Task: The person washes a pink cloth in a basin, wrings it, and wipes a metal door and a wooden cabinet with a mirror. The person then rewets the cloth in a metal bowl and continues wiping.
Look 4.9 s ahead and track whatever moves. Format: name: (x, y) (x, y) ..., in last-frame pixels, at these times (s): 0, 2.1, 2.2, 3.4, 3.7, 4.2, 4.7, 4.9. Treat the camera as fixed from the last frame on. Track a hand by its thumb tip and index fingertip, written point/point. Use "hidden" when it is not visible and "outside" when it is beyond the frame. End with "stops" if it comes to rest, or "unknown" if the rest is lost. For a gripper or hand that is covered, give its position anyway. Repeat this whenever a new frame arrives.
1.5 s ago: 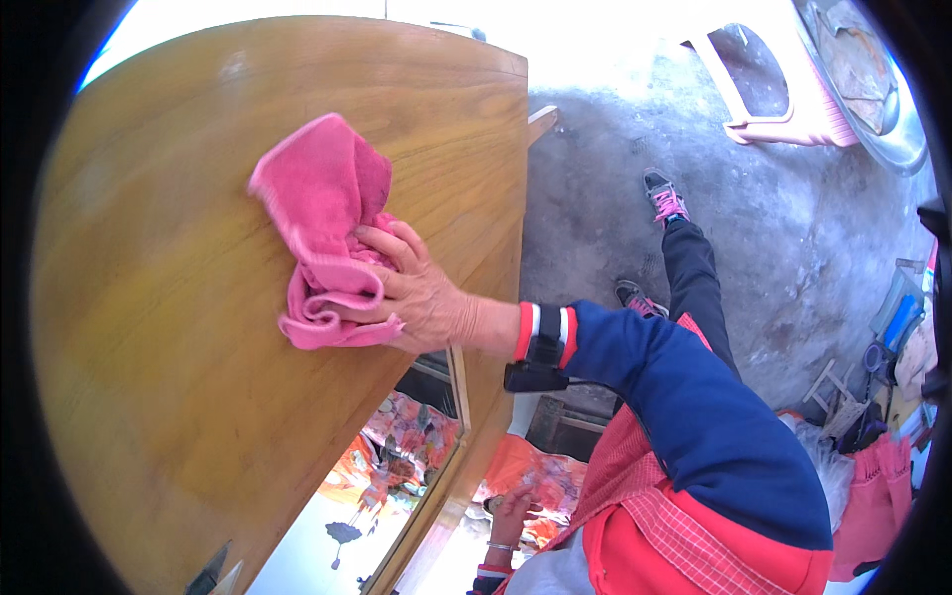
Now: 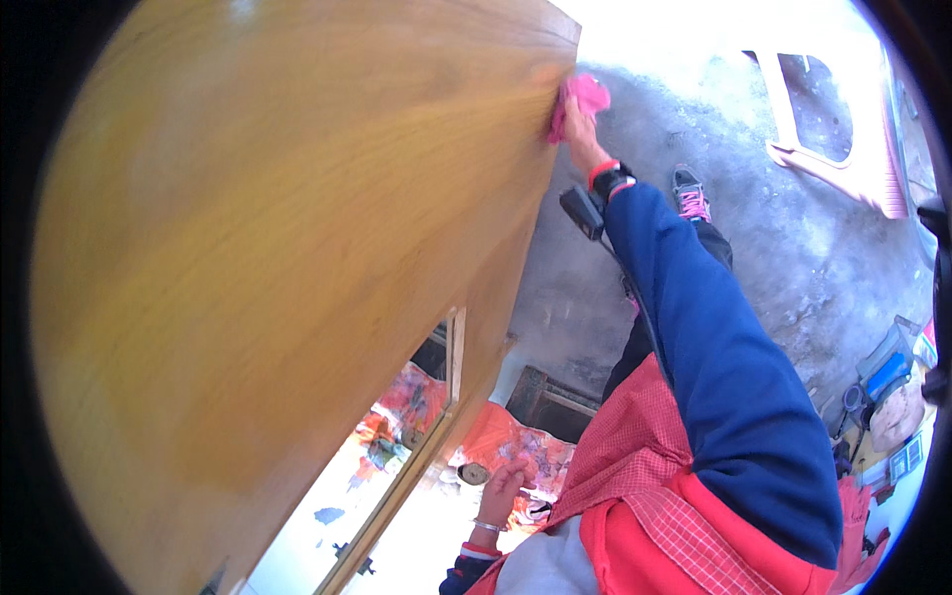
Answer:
pink cloth: (583, 101) (798, 470) (816, 460) hidden hidden hidden hidden hidden
left hand: (519, 475)/(525, 465) (557, 423)/(567, 407) (569, 420)/(579, 404) unknown
right hand: (571, 88)/(563, 93) (876, 488)/(850, 443) (892, 480)/(872, 431) unknown

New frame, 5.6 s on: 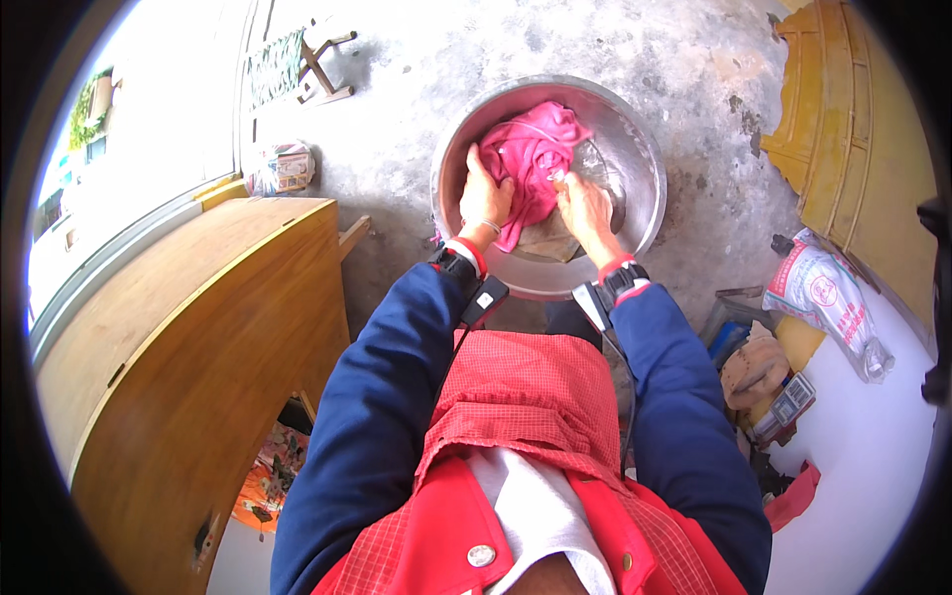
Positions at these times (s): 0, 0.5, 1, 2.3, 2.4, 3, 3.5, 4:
pink cloth: (528, 161) (522, 172) (512, 164) (515, 157) (494, 160) (542, 154) (513, 184) (544, 190)
left hand: (507, 178)/(475, 150) (495, 161)/(479, 151) (501, 149)/(514, 159) (472, 145)/(496, 158) (464, 142)/(503, 148) (485, 150)/(493, 153) (494, 165)/(513, 162) (507, 170)/(523, 182)
right hand: (561, 194)/(569, 186) (542, 162)/(561, 129) (507, 156)/(518, 152) (525, 158)/(544, 141) (494, 165)/(502, 161) (575, 154)/(602, 137) (526, 165)/(534, 158) (566, 159)/(558, 160)

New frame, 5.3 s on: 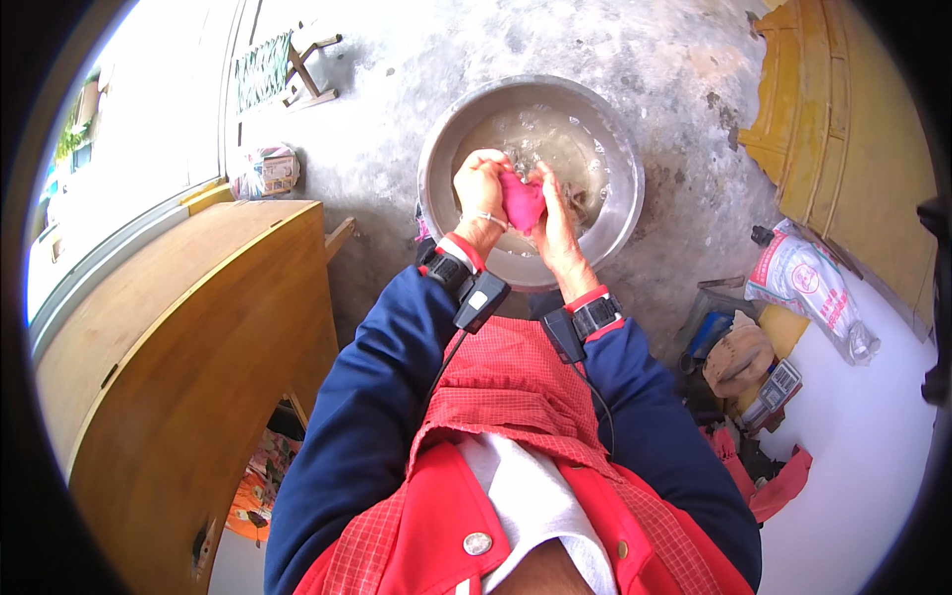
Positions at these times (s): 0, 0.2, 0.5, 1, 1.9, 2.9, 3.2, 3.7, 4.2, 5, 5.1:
pink cloth: (521, 201) (516, 192) (553, 222) (555, 245) hidden (484, 237) (507, 217) (526, 185) (548, 158) (586, 168) (593, 171)
left hand: (499, 167)/(502, 157) (490, 166)/(486, 152) (542, 202)/(555, 209) (578, 334)/(587, 320) (585, 341)/(592, 330) (479, 193)/(492, 191) (492, 177)/(495, 158) (486, 153)/(470, 128) (500, 125)/(497, 105) (613, 262)/(612, 255) (615, 267)/(618, 246)
right hand: (553, 176)/(536, 165) (556, 179)/(541, 160) (560, 175)/(542, 160) (556, 239)/(524, 218) (542, 275)/(528, 282) (543, 184)/(547, 153) (540, 196)/(514, 169) (579, 144)/(504, 149) (622, 115)/(548, 89) (620, 171)/(569, 126) (609, 159)/(572, 123)

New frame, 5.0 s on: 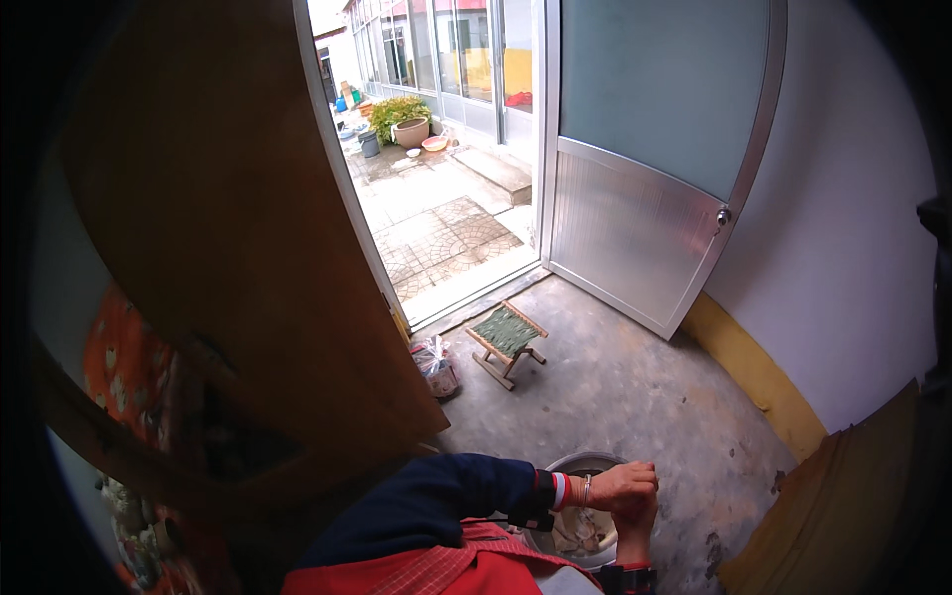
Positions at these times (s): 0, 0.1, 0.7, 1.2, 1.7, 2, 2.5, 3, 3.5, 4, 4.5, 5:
pink cloth: (647, 476) (650, 475) (639, 480) (639, 483) (639, 487) (631, 477) (624, 498) (616, 519) (607, 542) (604, 539) (606, 541) (585, 481)
left hand: (643, 500)/(646, 494) (643, 501)/(649, 491) (643, 455)/(644, 457) (642, 503)/(653, 500) (646, 482)/(648, 488) (628, 448)/(634, 441) (654, 505)/(652, 504) (606, 572)/(609, 562) (588, 590)/(594, 586) (594, 582)/(600, 579) stops
right hand: (656, 483)/(649, 464) (654, 479)/(648, 466) (662, 469)/(651, 466) (618, 490)/(619, 476) (649, 475)/(632, 463) (669, 476)/(651, 458) (651, 477)/(656, 458) (621, 494)/(612, 480) (592, 519)/(582, 521) stops

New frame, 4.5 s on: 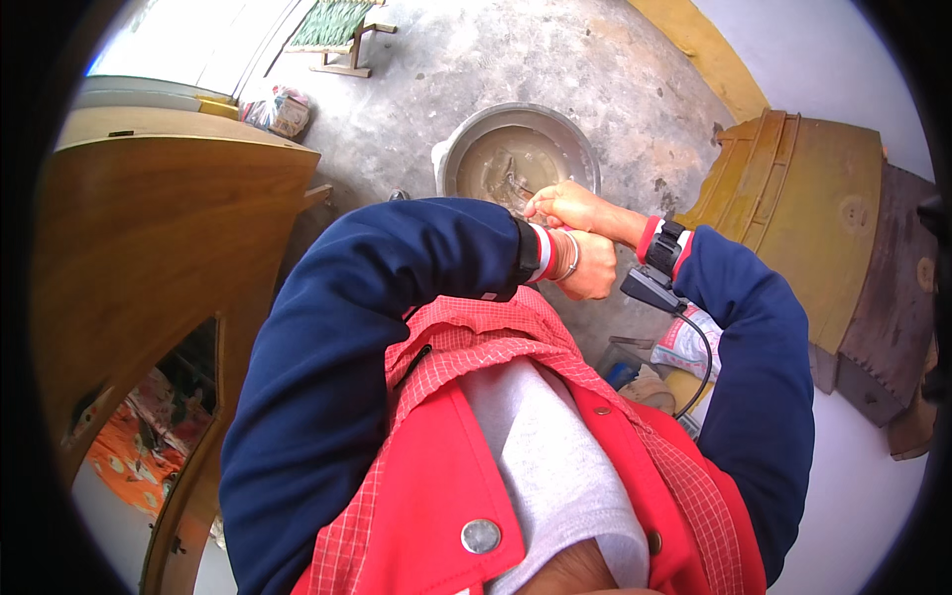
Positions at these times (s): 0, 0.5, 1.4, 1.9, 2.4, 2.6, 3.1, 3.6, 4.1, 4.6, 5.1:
pink cloth: (564, 228) (505, 155) (365, 19) outside outside hidden hidden hidden hidden hidden hidden
left hand: (580, 285)/(582, 280) (575, 283)/(577, 277) (315, 65)/(329, 70) (320, 10)/(333, 13) outside unknown
right hand: (540, 211)/(528, 217) (533, 206)/(528, 212) outside outside outside unknown

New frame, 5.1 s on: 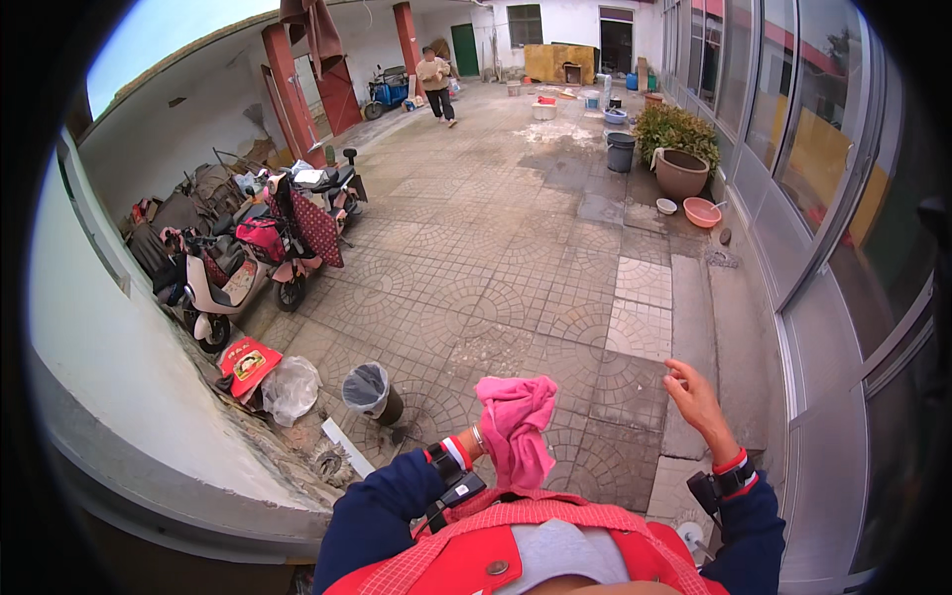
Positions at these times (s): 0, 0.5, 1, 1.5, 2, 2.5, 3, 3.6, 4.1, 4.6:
pink cloth: (516, 424) (565, 292) (665, 240) (679, 213) (654, 204) (673, 198) (741, 220) (758, 238) (754, 230) (755, 230)
left hand: (536, 437)/(543, 403) (576, 283)/(579, 286) (668, 225)/(676, 238) (685, 203)/(689, 208) (661, 196)/(664, 199) (682, 195)/(681, 199) (745, 227)/(744, 224) (765, 245)/(760, 242) (763, 237)/(758, 232) (765, 237)/(760, 233)
right hand: (665, 373)/(666, 356) (732, 264)/(727, 267) (836, 227)/(832, 232) (838, 211)/(836, 214) (791, 204)/(789, 208) (803, 240)/(800, 245) (837, 318)/(833, 323) (826, 346)/(821, 352) (820, 315)/(814, 323) (817, 311)/(812, 319)

